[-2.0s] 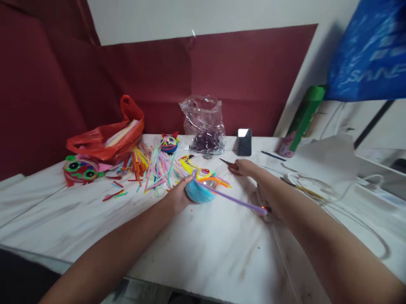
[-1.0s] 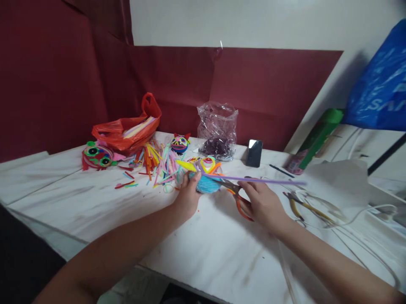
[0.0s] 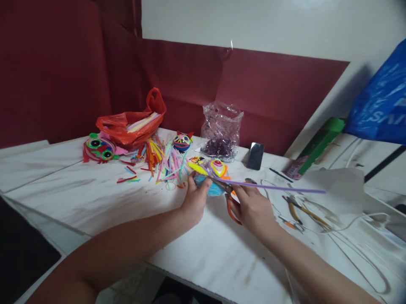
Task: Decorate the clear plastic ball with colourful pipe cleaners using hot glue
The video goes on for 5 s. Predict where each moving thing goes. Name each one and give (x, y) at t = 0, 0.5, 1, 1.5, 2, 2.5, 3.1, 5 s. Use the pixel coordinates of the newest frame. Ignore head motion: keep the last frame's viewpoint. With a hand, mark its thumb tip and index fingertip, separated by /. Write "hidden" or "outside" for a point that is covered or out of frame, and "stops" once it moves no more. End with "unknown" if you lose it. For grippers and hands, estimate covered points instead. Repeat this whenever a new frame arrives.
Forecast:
pipe-cleaner decorated blue ball: (213, 178) (212, 181) (213, 180) (215, 182) (224, 192) (225, 192) (222, 191) (217, 190)
red-handled scissors: (230, 196) (230, 197) (249, 173) (252, 176) (254, 180) stops
purple pipe cleaner: (273, 187) (258, 196) (255, 182) (253, 169) stops
white hot glue gun: (278, 217) (278, 217) (278, 217) (278, 217) (278, 217) (278, 217) (278, 217) (264, 220)
left hand: (210, 178)/(200, 171) (210, 177)/(200, 172) (208, 175)/(204, 171) (215, 182)/(207, 171) (226, 195)/(213, 179) (227, 200)/(212, 177) (225, 197)/(213, 179) (219, 187)/(212, 177)
right hand: (231, 196)/(229, 187) (232, 198)/(227, 191) (246, 172)/(246, 171) (236, 183)/(235, 166) (231, 198)/(232, 179) (231, 201)/(232, 181) (228, 201)/(230, 181) (258, 227)/(252, 227)

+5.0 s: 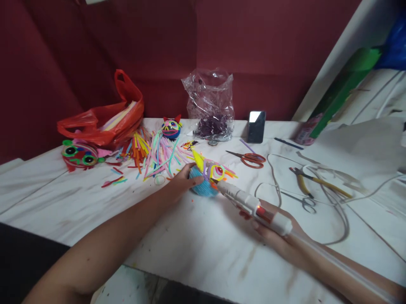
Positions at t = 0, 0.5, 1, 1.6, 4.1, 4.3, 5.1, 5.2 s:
white hot glue gun: (257, 210) (253, 214) (253, 219) (251, 218) (249, 231) stops
right hand: (251, 218)/(244, 218) (251, 220)/(247, 221) (245, 226)/(238, 217) (252, 232)/(245, 218) (251, 233)/(248, 234) stops

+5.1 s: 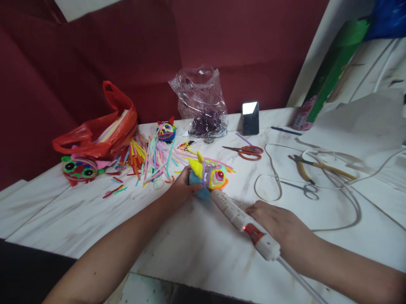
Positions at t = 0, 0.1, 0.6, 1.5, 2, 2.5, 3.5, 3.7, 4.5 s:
pipe-cleaner decorated blue ball: (207, 179) (207, 179) (206, 179) (204, 175) (201, 173) (202, 173) (203, 172) (203, 173) (203, 177)
white hot glue gun: (247, 226) (247, 226) (250, 223) (255, 178) (249, 181) stops
small silver scissors: (304, 189) (304, 189) (304, 189) (304, 189) (304, 189) (304, 189) (304, 182) (297, 160) (279, 164)
left hand: (204, 186)/(200, 168) (204, 186)/(199, 168) (204, 185)/(199, 167) (201, 175)/(197, 162) (198, 172)/(194, 161) (200, 172)/(195, 161) (200, 172)/(195, 161) (200, 172)/(196, 162) (202, 178)/(196, 163)
right hand: (252, 227)/(248, 230) (251, 227)/(248, 230) (253, 227)/(245, 222) (261, 190)/(260, 184) (286, 148)/(278, 149) (306, 173)/(301, 177) (316, 189)/(315, 191) (303, 172)/(301, 173) (220, 180)/(213, 171)

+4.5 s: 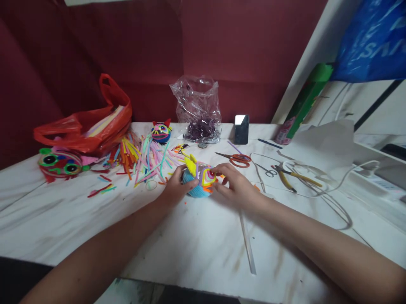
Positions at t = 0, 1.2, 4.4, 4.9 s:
dark blue slim tool: (270, 144) (270, 144) (258, 139) (241, 159)
right hand: (215, 183)/(209, 174) (213, 194)/(202, 188) (256, 142)/(259, 139) (240, 161)/(242, 168)

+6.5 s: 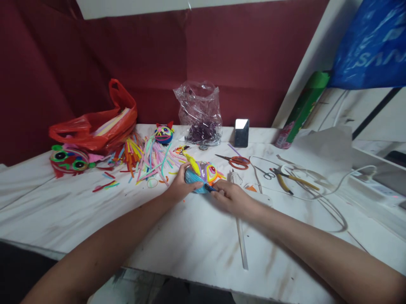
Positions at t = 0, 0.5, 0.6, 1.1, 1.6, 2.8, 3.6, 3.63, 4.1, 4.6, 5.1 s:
dark blue slim tool: (214, 189) (224, 202) (224, 202) (224, 203) (224, 203) (216, 191) (215, 190) (215, 190) (215, 191) (230, 171) (226, 179)
right hand: (212, 193)/(218, 198) (212, 192)/(220, 199) (211, 193)/(220, 199) (211, 193)/(220, 199) (211, 193)/(221, 199) (211, 190)/(221, 197) (211, 191)/(221, 197) (211, 191)/(221, 197) (211, 192)/(221, 199) (219, 174)/(224, 178) (213, 186)/(217, 178)

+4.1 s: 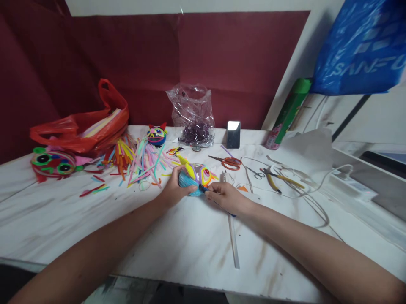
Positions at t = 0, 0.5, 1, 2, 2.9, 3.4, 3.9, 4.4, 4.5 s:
white hot glue gun: (225, 178) (225, 178) (225, 178) (225, 178) (225, 178) (225, 178) (255, 174) (270, 174) (273, 174)
dark blue slim tool: (207, 193) (222, 172) (218, 181) (219, 179) (243, 168) (257, 178) (271, 189) stops
left hand: (196, 187)/(187, 169) (190, 183)/(186, 167) (192, 186)/(191, 168) (194, 190)/(187, 166) (189, 189)/(185, 165) (191, 189)/(185, 165) (189, 185)/(183, 163) (187, 183)/(182, 162) (187, 183)/(182, 163)
right hand: (203, 194)/(214, 200) (212, 176)/(217, 180) (206, 187)/(210, 179) (206, 185)/(212, 179) (236, 175)/(237, 177) (246, 194)/(249, 185) (272, 184)/(272, 177) unknown

